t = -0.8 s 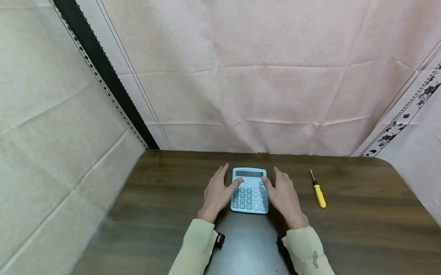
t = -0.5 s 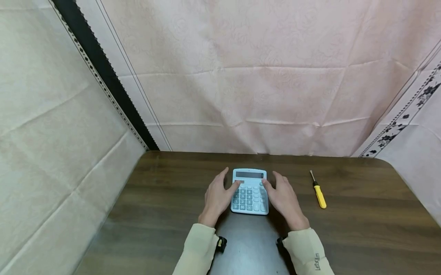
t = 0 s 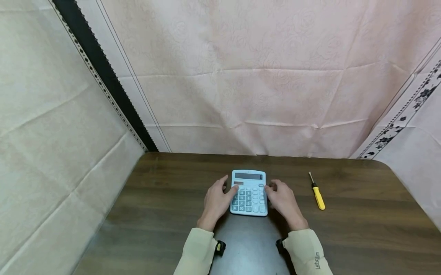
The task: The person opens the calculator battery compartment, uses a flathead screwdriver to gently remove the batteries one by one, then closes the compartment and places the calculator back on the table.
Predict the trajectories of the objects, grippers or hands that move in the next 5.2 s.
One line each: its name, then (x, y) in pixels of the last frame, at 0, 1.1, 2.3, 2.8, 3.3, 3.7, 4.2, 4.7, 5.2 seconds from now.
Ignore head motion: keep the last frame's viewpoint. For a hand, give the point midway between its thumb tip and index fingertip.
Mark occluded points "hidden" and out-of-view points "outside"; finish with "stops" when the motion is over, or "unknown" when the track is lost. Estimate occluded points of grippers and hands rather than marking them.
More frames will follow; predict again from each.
light blue calculator: (249, 193) (249, 192) (250, 189) (250, 188) (250, 186) stops
left hand: (231, 180) (234, 183) (230, 180) (232, 181) (231, 177) (231, 175) stops
right hand: (266, 184) (263, 188) (265, 184) (266, 183) (266, 181) (266, 180) (267, 176) stops

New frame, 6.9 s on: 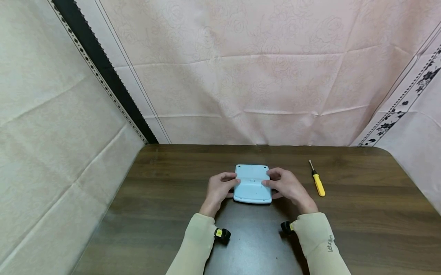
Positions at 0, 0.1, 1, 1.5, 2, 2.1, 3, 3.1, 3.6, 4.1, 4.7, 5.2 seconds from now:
left hand: (237, 177) (238, 178) (239, 179) (239, 179) (240, 177) (240, 175) (245, 180) stops
right hand: (263, 179) (263, 179) (264, 179) (264, 179) (265, 174) (261, 175) (251, 183) stops

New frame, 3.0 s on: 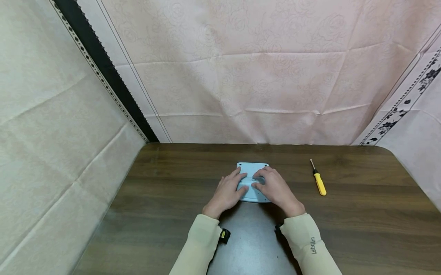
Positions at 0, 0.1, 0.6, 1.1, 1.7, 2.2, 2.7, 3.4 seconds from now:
right hand: (252, 182) (252, 182) (252, 183) (252, 182) (252, 182) (252, 179) (254, 178) (260, 176)

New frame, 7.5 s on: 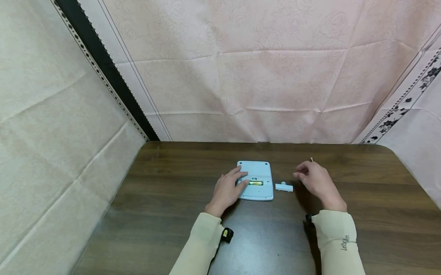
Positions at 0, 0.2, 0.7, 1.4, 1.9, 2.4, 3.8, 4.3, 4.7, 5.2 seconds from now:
yellow-handled screwdriver: (316, 169) (316, 169) (316, 169) (320, 175) (319, 175) (320, 175) (316, 166) (316, 163) (315, 160) (310, 156)
right hand: (294, 174) (300, 173) (313, 171) (316, 175) (315, 175) (317, 177) (321, 172) (319, 165) (312, 161) (304, 157)

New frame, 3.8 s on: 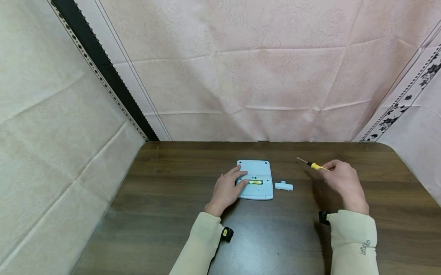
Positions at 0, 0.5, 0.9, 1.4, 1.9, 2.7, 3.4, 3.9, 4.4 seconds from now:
yellow-handled screwdriver: (314, 166) (314, 162) (312, 159) (306, 156) (294, 154) (278, 159) (270, 163) (267, 165) (266, 167)
right hand: (321, 171) (318, 163) (312, 160) (303, 156) (293, 153) (275, 153) (269, 158) (266, 160) (265, 161)

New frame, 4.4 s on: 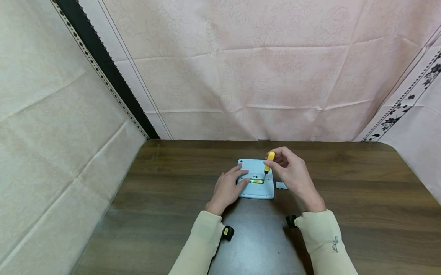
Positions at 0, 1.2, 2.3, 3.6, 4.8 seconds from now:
yellow-handled screwdriver: (268, 166) (270, 165) (275, 165) (284, 167) (269, 167)
right hand: (266, 160) (268, 160) (273, 160) (289, 162) (268, 162)

